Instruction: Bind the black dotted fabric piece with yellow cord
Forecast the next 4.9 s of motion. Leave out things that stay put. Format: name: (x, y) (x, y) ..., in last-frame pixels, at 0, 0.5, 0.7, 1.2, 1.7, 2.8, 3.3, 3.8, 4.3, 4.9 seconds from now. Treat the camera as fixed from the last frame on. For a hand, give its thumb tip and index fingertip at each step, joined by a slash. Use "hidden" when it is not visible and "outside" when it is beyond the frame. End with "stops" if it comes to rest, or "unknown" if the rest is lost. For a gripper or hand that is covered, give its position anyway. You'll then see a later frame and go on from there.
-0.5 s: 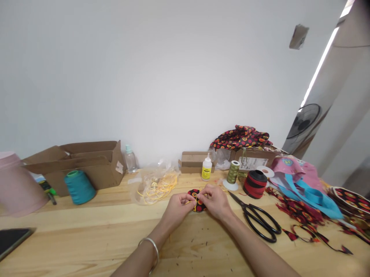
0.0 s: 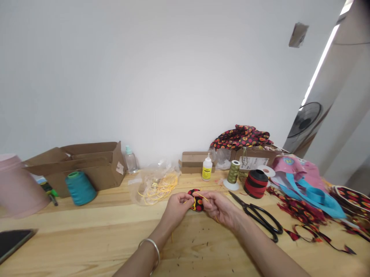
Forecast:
yellow cord: (196, 199) (195, 200) (195, 201) (194, 202) (195, 205) (196, 206) (195, 204) (196, 206) (216, 206) (198, 200)
left hand: (195, 199)/(195, 201) (195, 198)/(195, 204) (194, 196)/(194, 203) (194, 196)/(195, 197) (194, 198)/(192, 187) (198, 201)/(195, 188) (195, 200)/(192, 186) (195, 200)/(192, 187) (195, 200)/(194, 192) (195, 200)/(195, 199)
right hand: (202, 197)/(195, 195) (195, 200)/(191, 198) (196, 199)/(193, 198) (197, 199)/(194, 199) (197, 198)/(194, 200) (197, 200)/(197, 204) (198, 196)/(201, 200) (195, 200)/(194, 198) (264, 169)/(253, 192) (198, 197)/(196, 204)

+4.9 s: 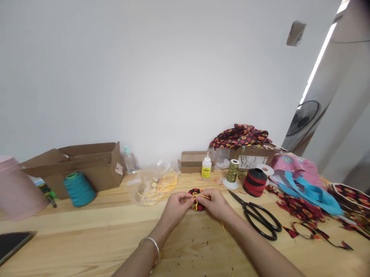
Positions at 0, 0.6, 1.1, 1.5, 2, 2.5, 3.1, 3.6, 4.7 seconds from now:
right hand: (197, 197)/(195, 203) (200, 191)/(197, 195) (201, 188)/(198, 191) (204, 188)/(201, 192) (205, 188)/(202, 192) (206, 185)/(204, 190) (204, 187)/(202, 190) (195, 198)/(193, 201) (196, 196)/(196, 200)

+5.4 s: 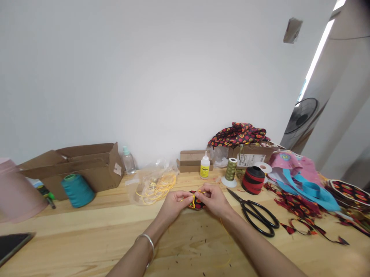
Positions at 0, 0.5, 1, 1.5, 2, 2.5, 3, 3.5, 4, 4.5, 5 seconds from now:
yellow cord: (194, 198) (194, 198) (193, 198) (193, 198) (198, 190) (194, 194) (193, 199) (192, 198) (193, 201) (193, 201) (196, 200)
left hand: (194, 198)/(195, 198) (193, 198)/(194, 198) (192, 197)/(194, 198) (192, 196)/(194, 197) (190, 194)/(192, 195) (192, 195)/(195, 198) (193, 195)/(197, 200) (191, 196)/(194, 197) (191, 195)/(191, 189) (193, 196)/(193, 189) (190, 195)/(189, 188)
right hand: (196, 193)/(195, 196) (195, 194)/(195, 197) (196, 192)/(196, 196) (197, 192)/(199, 196) (205, 187)/(199, 188) (193, 197)/(189, 192) (194, 198)/(191, 195) (195, 197)/(193, 199) (194, 196)/(192, 201) (195, 195)/(192, 196) (237, 175)/(233, 198)

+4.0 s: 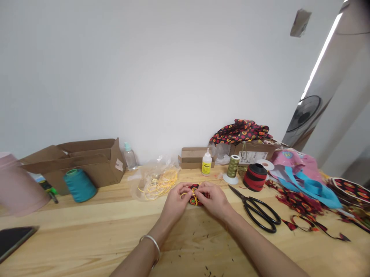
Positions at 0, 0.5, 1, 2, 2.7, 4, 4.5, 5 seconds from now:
left hand: (193, 191)/(193, 185) (195, 192)/(195, 185) (192, 191)/(191, 185) (196, 194)/(196, 195) stops
right hand: (197, 192)/(194, 197) (197, 191)/(194, 192) (241, 172)/(236, 194) (197, 192)/(195, 195) (200, 187)/(199, 191) (197, 191)/(193, 192) (198, 190)/(197, 197) (198, 189)/(197, 194)

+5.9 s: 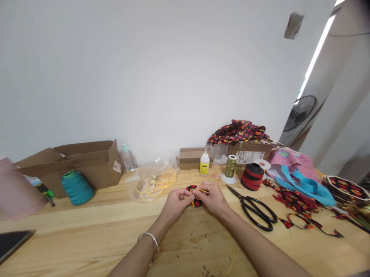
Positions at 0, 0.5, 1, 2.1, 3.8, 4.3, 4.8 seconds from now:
yellow cord: (194, 195) (193, 196) (194, 196) (194, 197) (218, 206) (217, 204) (227, 238)

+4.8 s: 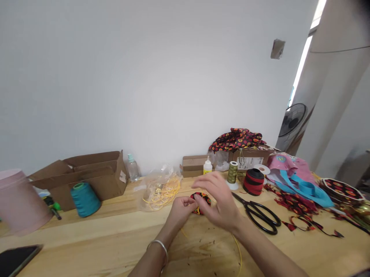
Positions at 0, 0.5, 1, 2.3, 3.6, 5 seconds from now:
yellow cord: (236, 244) (200, 203) (200, 202) (199, 203) (204, 201) (205, 192)
left hand: (199, 204)/(199, 207) (200, 202)/(200, 204) (202, 202)/(201, 203) (200, 201)/(200, 204) (201, 201)/(199, 201) (196, 199)/(195, 198)
right hand: (200, 197)/(194, 189) (202, 198)/(200, 204) (203, 196)/(201, 201) (202, 203)/(197, 199) (211, 191)/(210, 194) (221, 177)/(224, 187)

